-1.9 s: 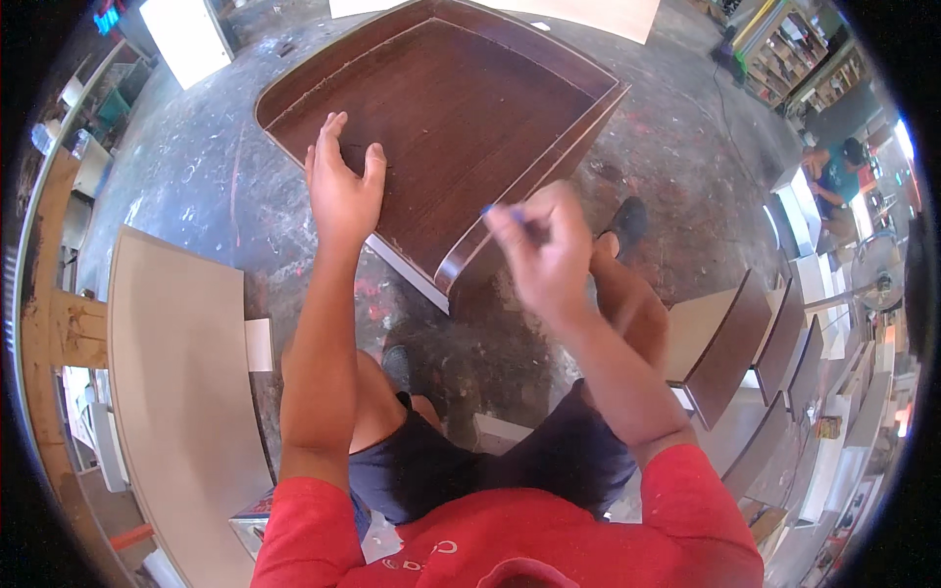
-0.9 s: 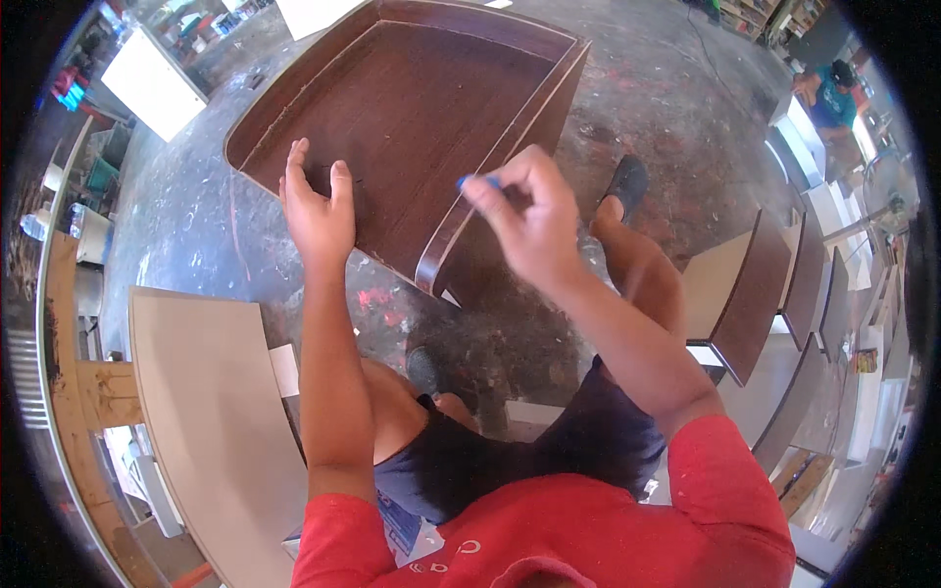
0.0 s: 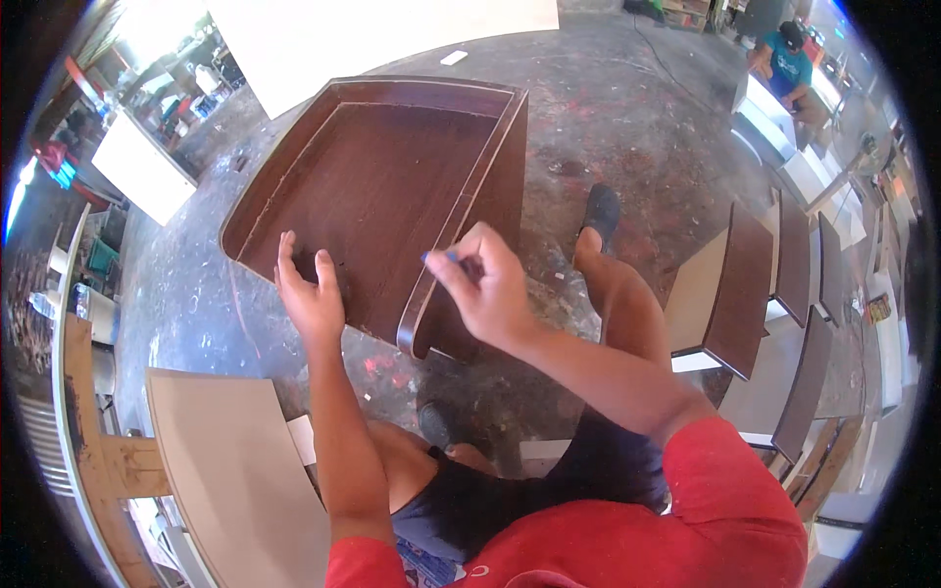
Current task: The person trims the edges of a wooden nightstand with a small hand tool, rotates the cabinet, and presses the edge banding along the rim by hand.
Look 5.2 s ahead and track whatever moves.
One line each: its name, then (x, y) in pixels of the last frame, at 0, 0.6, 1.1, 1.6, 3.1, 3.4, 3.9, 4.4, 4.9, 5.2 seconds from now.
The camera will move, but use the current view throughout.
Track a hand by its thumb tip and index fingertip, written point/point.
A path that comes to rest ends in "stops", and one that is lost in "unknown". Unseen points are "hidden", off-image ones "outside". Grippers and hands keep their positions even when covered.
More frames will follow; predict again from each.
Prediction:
small blue trimming blade: (441, 256) (497, 160) (483, 185) (529, 112) (441, 314) (442, 323) (432, 339) stops
right hand: (433, 256)/(456, 259) (478, 160)/(496, 172) (465, 186)/(482, 197) (514, 105)/(528, 122) (419, 311)/(443, 308) (422, 327)/(446, 322) (424, 342)/(443, 336) (432, 352)/(444, 346) stops

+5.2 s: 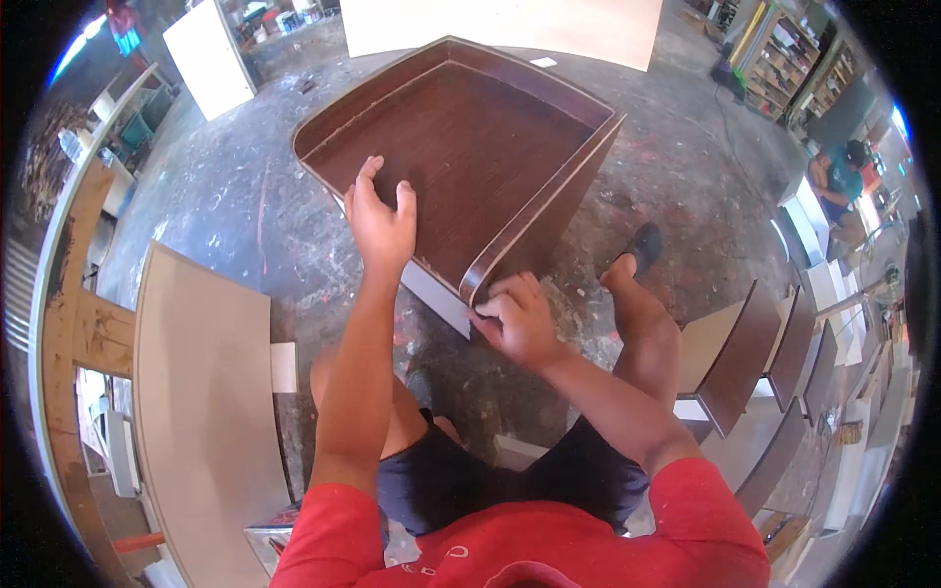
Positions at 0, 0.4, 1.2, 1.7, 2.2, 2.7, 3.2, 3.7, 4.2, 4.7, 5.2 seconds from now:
small blue trimming blade: (474, 301) (473, 297) (474, 293) (474, 291) (479, 278) (497, 254) (476, 274) (548, 205) (496, 260) (557, 198) (530, 217)
left hand: (401, 186)/(377, 161) (400, 181)/(375, 156) (401, 184)/(376, 159) (399, 182)/(375, 159) (397, 182)/(374, 158) (397, 181)/(375, 156) (395, 183)/(373, 159) (396, 182)/(374, 157) (394, 182)/(373, 159) (397, 181)/(376, 157) (382, 183)/(365, 158)
right hand: (468, 311)/(486, 307) (463, 305)/(482, 299) (465, 312)/(484, 306) (463, 296)/(487, 293) (468, 286)/(495, 283) (480, 265)/(506, 266) (468, 278)/(497, 276) (523, 206)/(549, 216) (478, 251)/(510, 258) (538, 192)/(559, 205) (515, 207)/(537, 218)

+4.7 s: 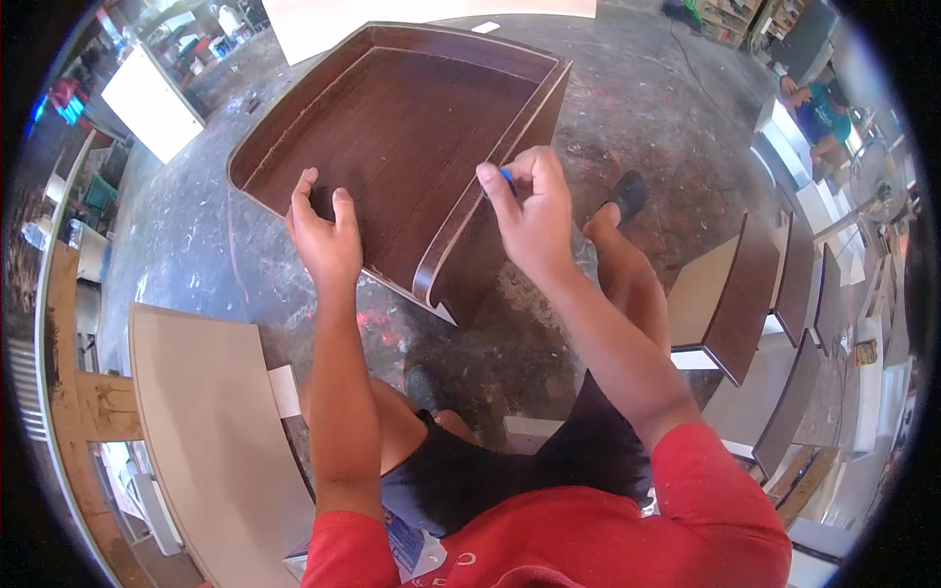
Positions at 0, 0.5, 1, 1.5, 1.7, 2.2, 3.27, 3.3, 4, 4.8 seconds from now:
small blue trimming blade: (504, 173) (479, 201) (570, 61) (542, 96) (522, 145) (482, 214) (434, 281) (437, 278) (450, 302) hidden
right hand: (481, 172)/(509, 181) (459, 194)/(488, 200) (562, 50)/(575, 64) (532, 83)/(547, 106) (511, 132)/(527, 155) (463, 215)/(490, 223) (436, 281)/(461, 276) (436, 286)/(458, 281) (445, 307)/(469, 299) (448, 304)/(469, 299)

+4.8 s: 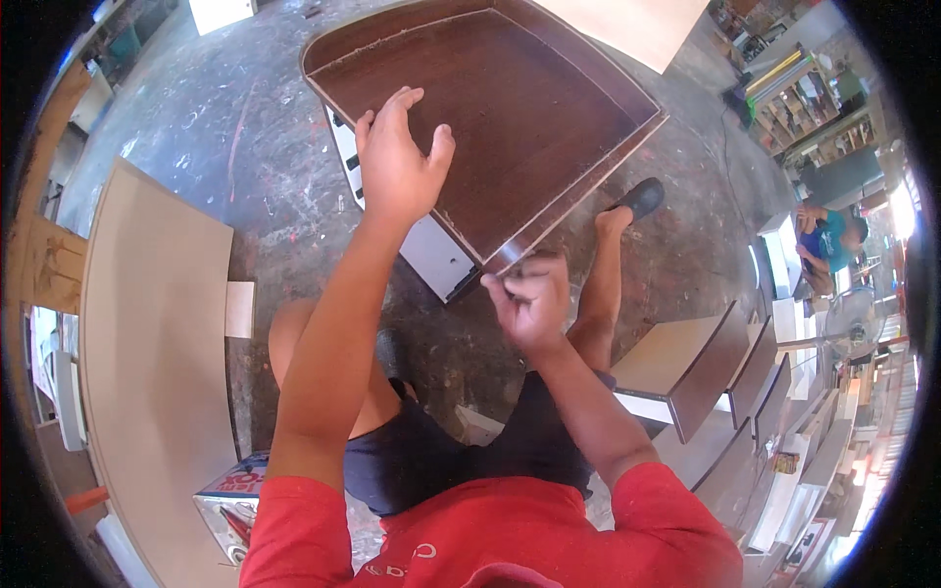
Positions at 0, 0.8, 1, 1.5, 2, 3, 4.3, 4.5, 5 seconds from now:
small blue trimming blade: hidden hidden (482, 270) (496, 236) (501, 249) (630, 123) hidden hidden hidden
left hand: (441, 126)/(417, 92) (440, 128)/(416, 93) (430, 130)/(410, 92) (413, 130)/(400, 95) (404, 129)/(392, 94) (401, 134)/(387, 96) (562, 197)/(606, 134) (594, 151)/(640, 109) (633, 123)/(627, 105)
right hand: (485, 277)/(515, 279) (484, 278)/(517, 281) (475, 274)/(511, 278) (484, 246)/(518, 255) (486, 236)/(515, 250) (628, 104)/(622, 127) (473, 283)/(479, 279) (469, 286)/(476, 279) (486, 295)/(492, 288)

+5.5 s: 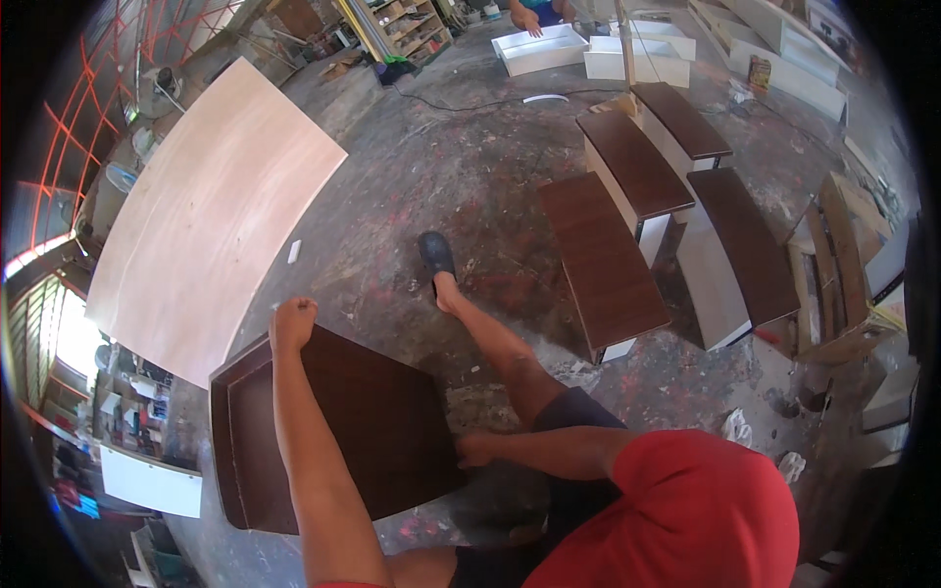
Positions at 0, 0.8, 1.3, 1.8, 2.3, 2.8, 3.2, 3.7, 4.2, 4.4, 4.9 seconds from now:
left hand: (313, 303)/(307, 303) (326, 289)/(321, 293) (316, 299)/(311, 302) (319, 295)/(315, 300) (319, 295)/(316, 300) (321, 289)/(318, 298) (321, 290)/(318, 298) (323, 284)/(304, 277) (312, 274)/(263, 264) stops
right hand: (459, 468)/(461, 456) (472, 457)/(470, 445) (468, 464)/(468, 451) (471, 463)/(472, 450) (478, 468)/(482, 456) (475, 463)/(467, 452) (470, 466)/(473, 456) (472, 466)/(480, 454) (475, 467)/(482, 453) (479, 462)/(475, 452) (476, 465)/(472, 453)

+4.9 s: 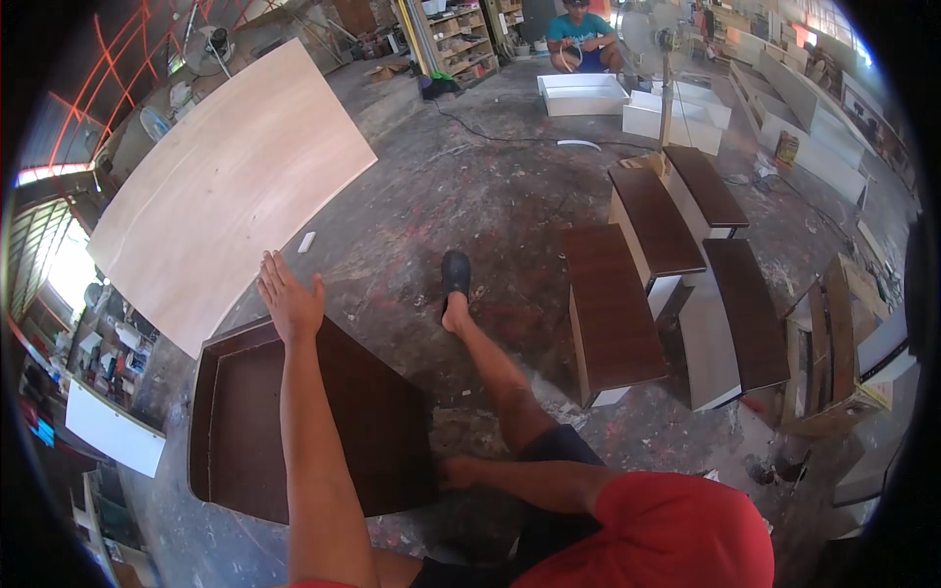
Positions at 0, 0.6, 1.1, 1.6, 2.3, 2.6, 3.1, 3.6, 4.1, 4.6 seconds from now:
left hand: (313, 276)/(273, 252) (316, 275)/(277, 249) (317, 275)/(279, 249) (316, 273)/(282, 247) (155, 498)/(174, 435) (134, 525)/(144, 459) (134, 367)/(197, 279) (426, 50)/(448, 45) (365, 143)/(383, 132) (328, 313)/(303, 288)
right hand: (441, 488)/(439, 477) (439, 487)/(439, 476) (440, 487)/(438, 477) (441, 488)/(439, 475) (446, 488)/(444, 478) (449, 491)/(442, 476) (444, 490)/(442, 482) (445, 477)/(441, 465) (447, 477)/(449, 465) (460, 473)/(462, 461)

